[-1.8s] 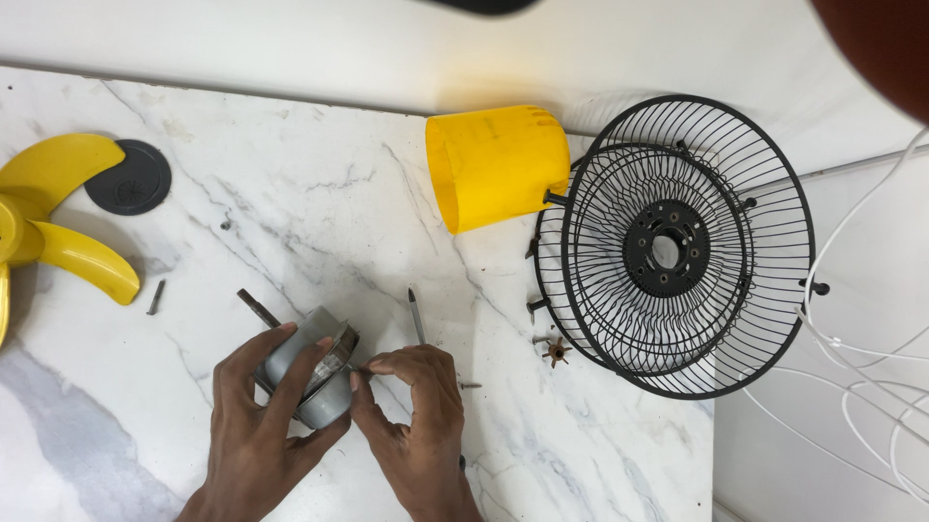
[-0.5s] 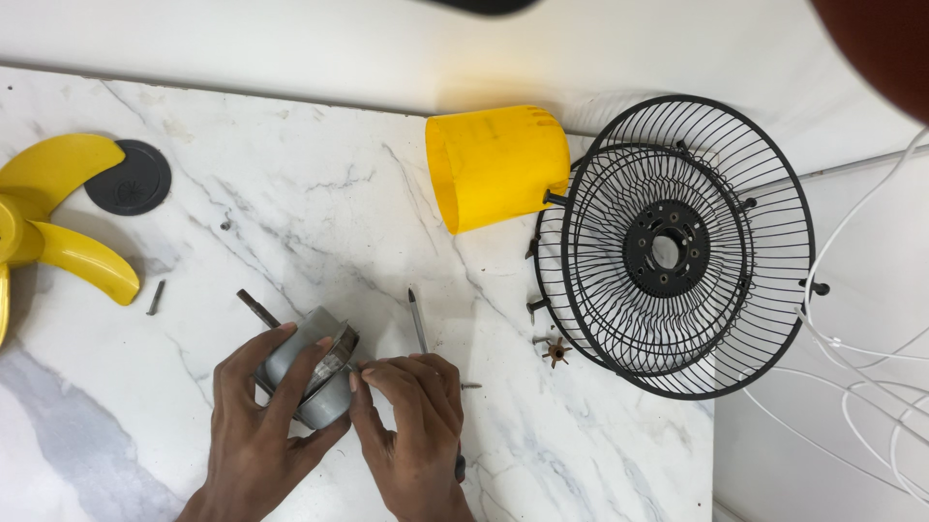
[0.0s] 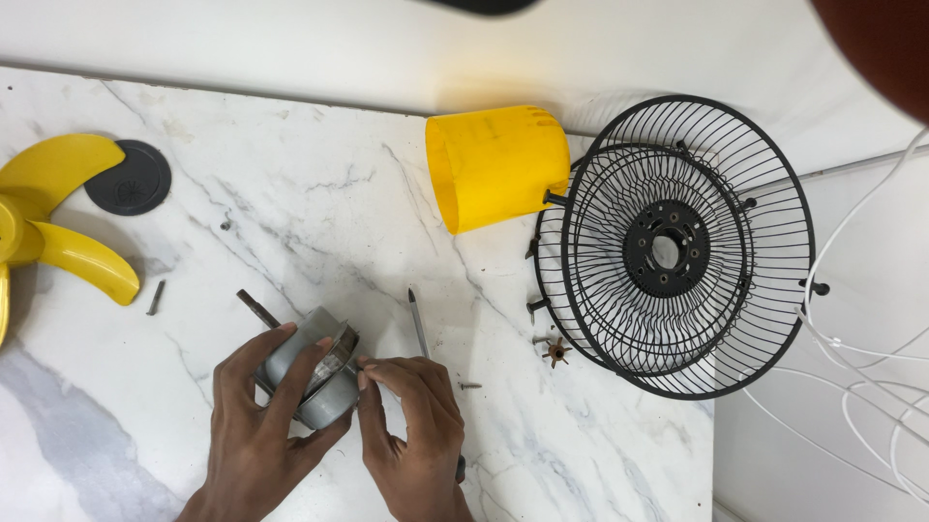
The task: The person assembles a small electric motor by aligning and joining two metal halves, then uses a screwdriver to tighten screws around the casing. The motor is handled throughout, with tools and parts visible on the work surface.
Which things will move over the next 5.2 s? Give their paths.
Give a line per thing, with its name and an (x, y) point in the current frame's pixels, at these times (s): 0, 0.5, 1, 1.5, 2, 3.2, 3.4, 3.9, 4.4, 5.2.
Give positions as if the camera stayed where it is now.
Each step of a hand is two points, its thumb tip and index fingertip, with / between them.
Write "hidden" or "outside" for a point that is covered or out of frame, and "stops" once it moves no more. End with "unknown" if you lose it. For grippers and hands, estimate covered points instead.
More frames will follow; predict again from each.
right hand: (363, 380)/(371, 363) (394, 377)/(382, 360) (387, 375)/(380, 361) (391, 382)/(379, 352) (381, 388)/(365, 362) (359, 387)/(362, 369) (358, 379)/(364, 367) (361, 383)/(365, 366) stops

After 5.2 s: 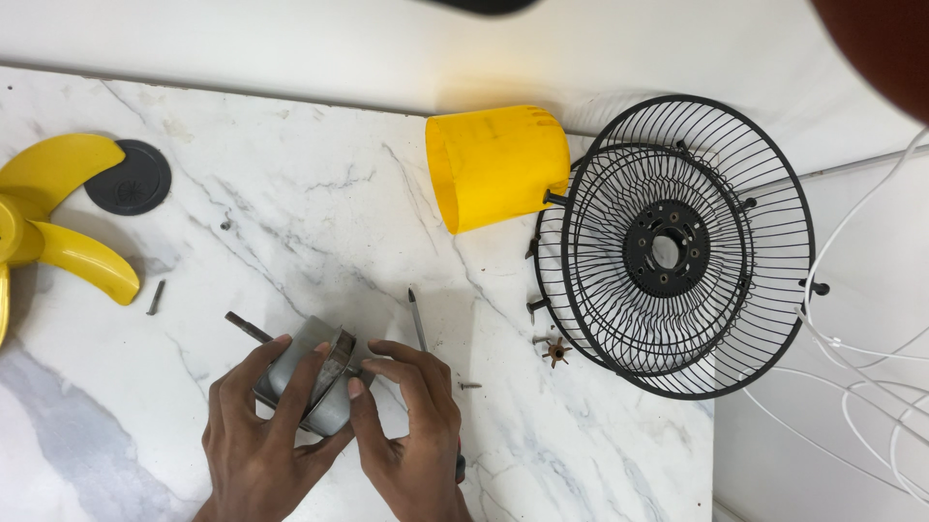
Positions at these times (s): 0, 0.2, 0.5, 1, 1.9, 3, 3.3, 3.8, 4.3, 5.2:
grey metal fan motor: (312, 377) (312, 377) (313, 377) (315, 377) (314, 376) (328, 367) (327, 366) (331, 350) (332, 342) (332, 340)
red and black screwdriver: (421, 339) (421, 339) (421, 339) (421, 339) (421, 339) (421, 339) (421, 339) (421, 339) (421, 339) (431, 380)
left hand: (359, 411)/(321, 350) (358, 411)/(320, 351) (360, 412)/(320, 350) (358, 412)/(322, 351) (356, 414)/(323, 352) (280, 431)/(362, 379) (295, 421)/(337, 355) (285, 382)/(283, 362) (318, 406)/(309, 377) (315, 401)/(306, 379)
right hand: (357, 385)/(368, 365) (359, 376)/(365, 365) (356, 379)/(365, 364) (357, 383)/(369, 359) (362, 378)/(368, 361) (370, 387)/(376, 345) (359, 388)/(380, 353) (350, 390)/(383, 369) (368, 377)/(383, 361) (412, 409)/(447, 399)

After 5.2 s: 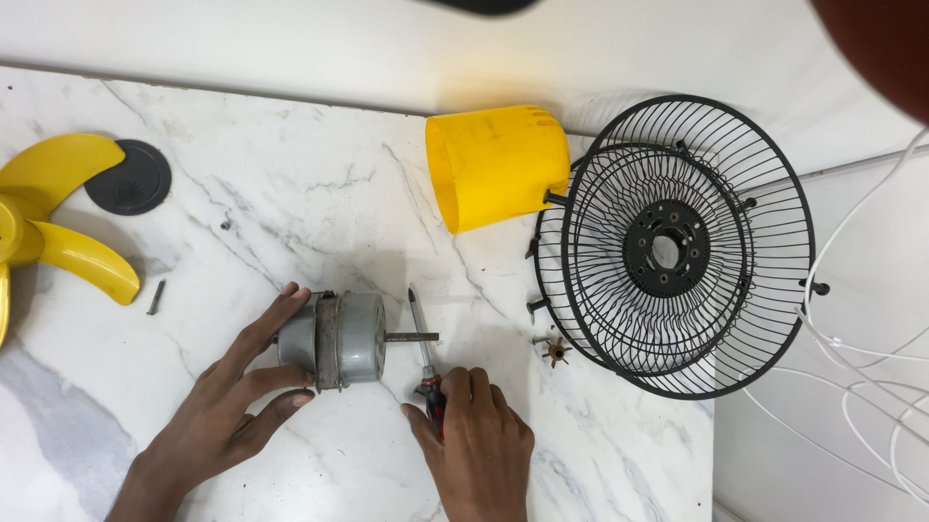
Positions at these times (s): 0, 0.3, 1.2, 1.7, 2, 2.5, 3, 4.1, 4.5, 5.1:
red and black screwdriver: (431, 380) (456, 371) (508, 316) (477, 341) (490, 356) (532, 347) (472, 382) (469, 372) stops
right hand: (412, 408)/(447, 398) (450, 393)/(469, 375) (486, 371)/(514, 341) (511, 395)/(531, 365) (534, 372)/(552, 350) (577, 381)/(581, 355) (523, 377)/(516, 356) (513, 361)/(510, 348) stops

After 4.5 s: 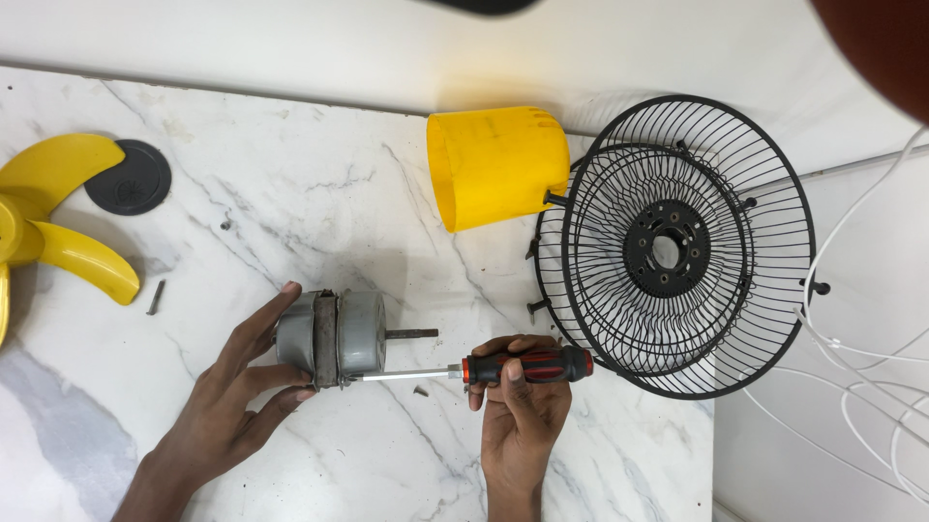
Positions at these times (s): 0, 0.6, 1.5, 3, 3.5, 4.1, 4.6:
right hand: (512, 360)/(511, 347) (511, 358)/(508, 343) (515, 365)/(515, 332) (503, 376)/(514, 341) stops

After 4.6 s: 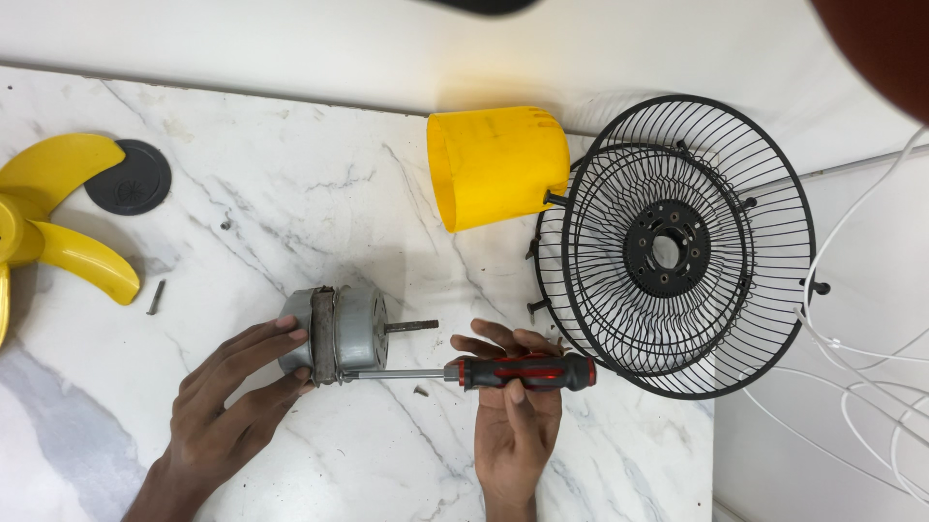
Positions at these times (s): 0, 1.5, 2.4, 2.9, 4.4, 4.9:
right hand: (509, 379)/(517, 331) (499, 387)/(513, 338) (492, 394)/(504, 355) (503, 379)/(519, 330) (502, 383)/(518, 330) (514, 391)/(515, 336)

